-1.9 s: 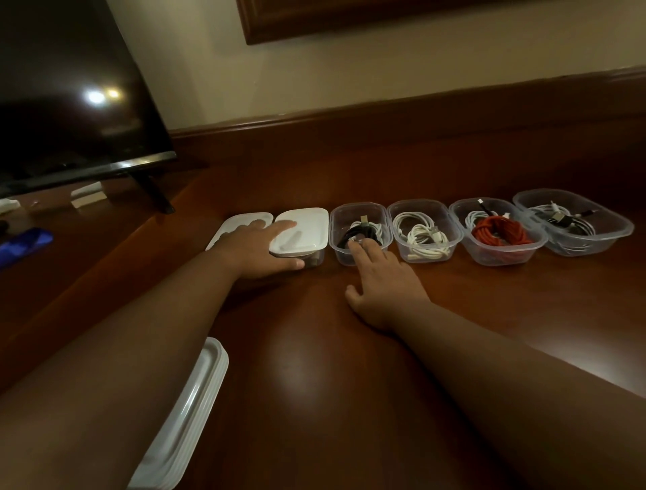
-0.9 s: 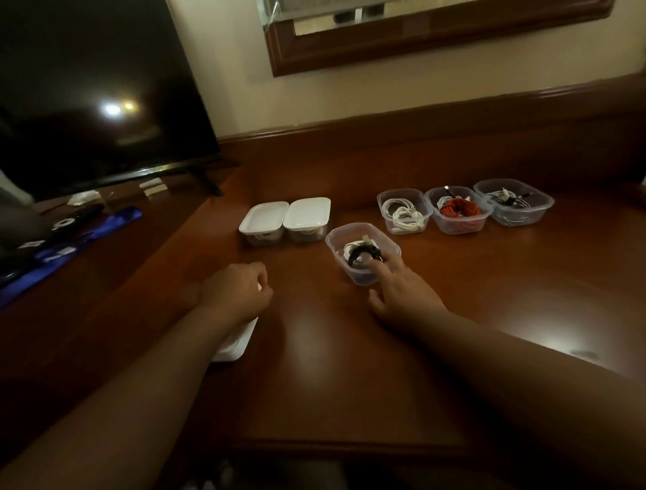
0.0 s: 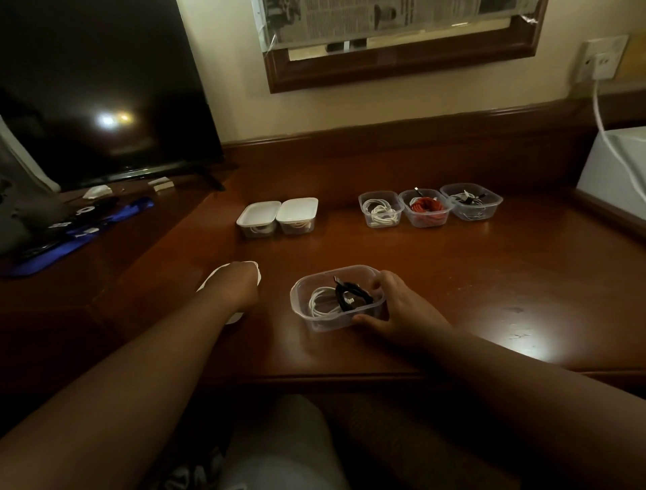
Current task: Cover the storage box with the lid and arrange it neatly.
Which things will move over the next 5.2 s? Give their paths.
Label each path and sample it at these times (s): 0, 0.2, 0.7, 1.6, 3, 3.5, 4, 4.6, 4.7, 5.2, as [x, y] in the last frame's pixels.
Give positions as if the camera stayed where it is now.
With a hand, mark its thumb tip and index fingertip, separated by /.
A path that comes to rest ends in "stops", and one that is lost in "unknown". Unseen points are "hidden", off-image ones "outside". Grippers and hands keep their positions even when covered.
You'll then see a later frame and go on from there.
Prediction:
clear box with black and white cables: [337, 299] [336, 299] [348, 303] [345, 305] [347, 265] [341, 220] stops
clear box with white cables: [381, 209] [381, 209] [381, 209] [381, 209] [381, 209] [381, 209] [382, 210] [381, 246] [374, 255] [349, 292]
white plastic lid: [230, 286] [260, 254] [338, 283] [343, 287] [346, 250] [339, 210] stops
white plastic lid: hidden [217, 291] [217, 291] [217, 291] [217, 291] [217, 291] [225, 295] [234, 299] [236, 295] [230, 287]
left hand: [247, 291]/[252, 273] [268, 273]/[271, 253] [346, 308]/[354, 287] [363, 305]/[350, 268] [354, 281]/[356, 240] [350, 227]/[345, 206] [344, 227]/[342, 196] [262, 271]/[259, 269] [254, 282]/[254, 273] [248, 301]/[245, 296]
right hand: [355, 318]/[367, 281] [352, 319]/[361, 267] [353, 316]/[372, 256] [353, 313]/[373, 260] [371, 268]/[373, 217] [368, 237]/[370, 205] [371, 233]/[368, 210] [370, 283]/[371, 250] [367, 297]/[368, 262] [363, 325]/[377, 296]

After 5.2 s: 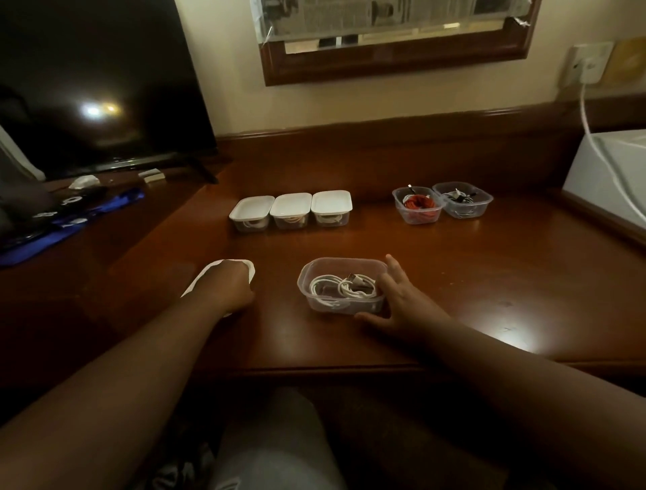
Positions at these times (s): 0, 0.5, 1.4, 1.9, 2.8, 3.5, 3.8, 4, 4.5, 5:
clear box with white cables: [343, 286] [343, 286] [354, 290] [349, 288] [357, 289] [377, 243] [376, 234] [376, 231] [377, 217] [376, 219]
clear box with red cable: [418, 204] [418, 204] [418, 204] [418, 204] [418, 204] [418, 204] [418, 204] [419, 203] [422, 213] [427, 238]
white plastic lid: [222, 281] [281, 251] [353, 276] [350, 275] [357, 274] [377, 230] [376, 223] [377, 220] [377, 206] [377, 206]
left hand: [242, 295]/[238, 289] [281, 271]/[283, 255] [371, 293]/[353, 252] [373, 294]/[361, 252] [362, 275]/[366, 267] [372, 258]/[386, 234] [384, 246]/[387, 225] [382, 245]/[386, 225] [380, 226]/[386, 207] [307, 254]/[304, 250]
right hand: [358, 319]/[372, 290] [361, 312]/[378, 251] [364, 294]/[375, 255] [378, 278]/[378, 256] [388, 270]/[382, 249] [415, 229]/[411, 233] [408, 225]/[408, 221] [411, 229]/[419, 200] [414, 234]/[411, 225] [408, 269]/[405, 250]

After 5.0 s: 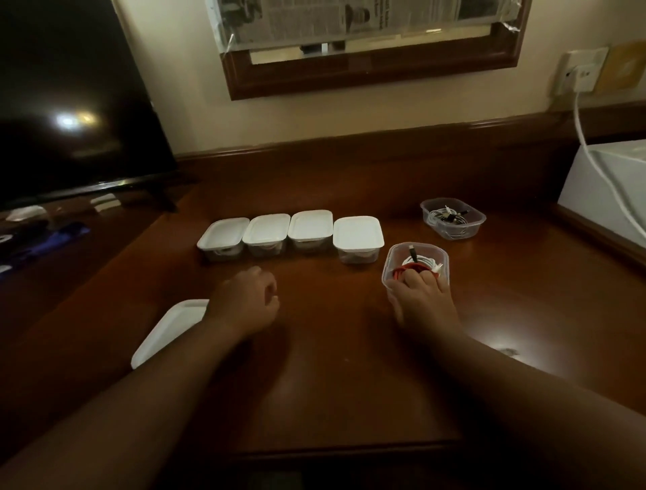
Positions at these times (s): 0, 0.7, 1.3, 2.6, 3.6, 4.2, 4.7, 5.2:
clear box with red cable: [416, 269] [333, 339] [334, 343] [357, 354] stops
white plastic lid: [174, 330] [184, 330] [249, 282] [360, 286] stops
coiled white cable: [422, 263] [422, 263] [422, 263] [314, 322] [317, 333] [314, 316] [308, 293] [322, 311]
left hand: [279, 295]/[275, 290] [202, 347]/[196, 347] [245, 311]/[246, 299] [330, 327]/[335, 310] [319, 307]/[317, 314] [317, 329]/[307, 312] [303, 272]/[296, 273] [343, 320]/[334, 313]
right hand: [395, 307]/[391, 285] [349, 373]/[361, 330] [356, 351]/[367, 295] [401, 298]/[395, 307] [388, 304]/[391, 304] [388, 304]/[391, 304] [394, 298]/[393, 305] [397, 296]/[395, 304]

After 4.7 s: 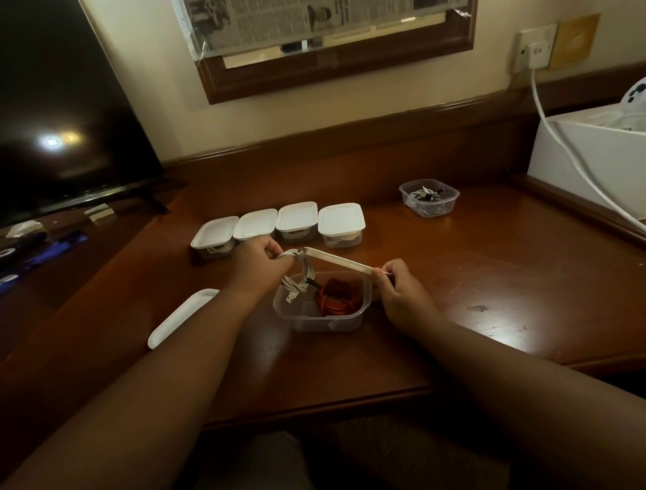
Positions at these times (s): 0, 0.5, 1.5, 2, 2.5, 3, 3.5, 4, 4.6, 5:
clear box with red cable: [323, 301] [323, 301] [323, 301] [323, 301] [323, 301] [323, 301] [323, 301] [329, 314] [326, 313] [328, 309]
white plastic lid: [340, 261] [342, 262] [340, 262] [341, 260] [341, 260] [341, 261] [336, 266] [328, 292] [326, 296] [330, 292]
coiled white cable: [297, 275] [311, 290] [319, 291] [319, 278] [317, 291] [321, 295] [317, 301] hidden hidden hidden
left hand: [289, 255]/[283, 256] [329, 294]/[321, 289] [323, 297]/[325, 276] [310, 282]/[311, 273] [310, 300]/[303, 300] [317, 298]/[325, 268] [283, 266]/[292, 252] [298, 284]/[309, 269] [286, 288]/[307, 274] [349, 315]/[327, 265]
right hand: [373, 269]/[374, 276] [375, 267]/[375, 275] [375, 268]/[376, 275] [375, 267]/[375, 275] [376, 267]/[376, 275] [375, 267]/[376, 275] [370, 276]/[373, 272] [340, 335]/[357, 297] [337, 317]/[341, 277] [357, 286]/[341, 280]

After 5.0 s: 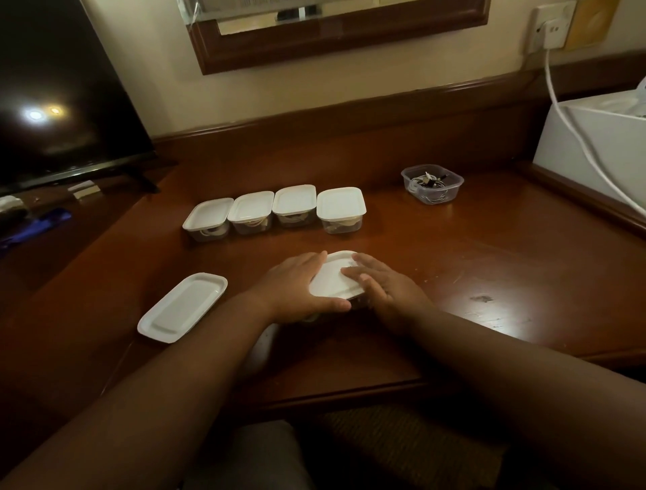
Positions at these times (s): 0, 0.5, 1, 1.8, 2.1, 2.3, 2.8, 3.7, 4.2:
clear box with red cable: [329, 297] [328, 295] [330, 289] [394, 215] [390, 205] stops
clear box with gray and white cables: [432, 184] [432, 184] [432, 184] [432, 184] [433, 179] [442, 187] [439, 231] [335, 290] [335, 296]
white plastic lid: [330, 279] [330, 281] [331, 275] [392, 204] [389, 194] stops
white plastic lid: [183, 307] [183, 307] [183, 307] [183, 307] [183, 307] [183, 307] [183, 307] [263, 260] [332, 278]
left hand: [349, 304]/[326, 251] [349, 307]/[330, 250] [354, 293]/[329, 244] [400, 221]/[399, 210] [397, 209]/[393, 198] [395, 213]/[392, 194] [279, 262]/[273, 264] [247, 283]/[250, 272] [319, 302]/[323, 297]
right hand: [358, 273]/[341, 267] [333, 267]/[329, 245] [334, 262]/[330, 238] [436, 212]/[442, 186] [429, 213]/[429, 184] [435, 215]/[432, 195] [407, 261]/[405, 234] [352, 319]/[365, 260] [352, 312]/[364, 246]

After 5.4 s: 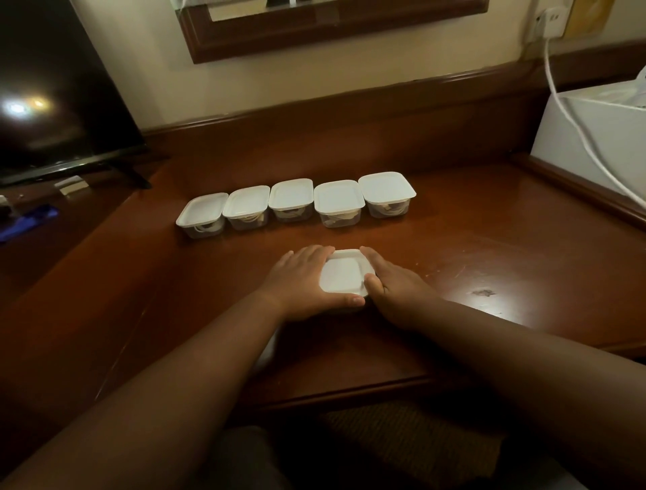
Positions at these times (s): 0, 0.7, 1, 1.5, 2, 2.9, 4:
clear box with white cables: [339, 210] [339, 210] [339, 210] [339, 210] [339, 210] [336, 208] [239, 195]
clear box with gray and white cables: [334, 289] [332, 292] [309, 283] [215, 226] [202, 200] [198, 203] [198, 203]
white plastic lid: [339, 196] [339, 196] [339, 196] [339, 196] [339, 196] [336, 197] [238, 184]
white plastic lid: [335, 273] [333, 275] [309, 267] [212, 212] [199, 189] stops
left hand: [361, 300]/[335, 249] [339, 320]/[348, 263] [333, 305]/[322, 252] [241, 236]/[231, 213] [211, 207]/[211, 189] [271, 254]/[256, 236] [270, 253]/[254, 235]
right hand: [364, 271]/[361, 245] [351, 240]/[365, 253] [346, 227]/[349, 252] [309, 238]/[309, 202] [313, 229]/[319, 201] [333, 222]/[325, 200] [232, 209]/[230, 188]

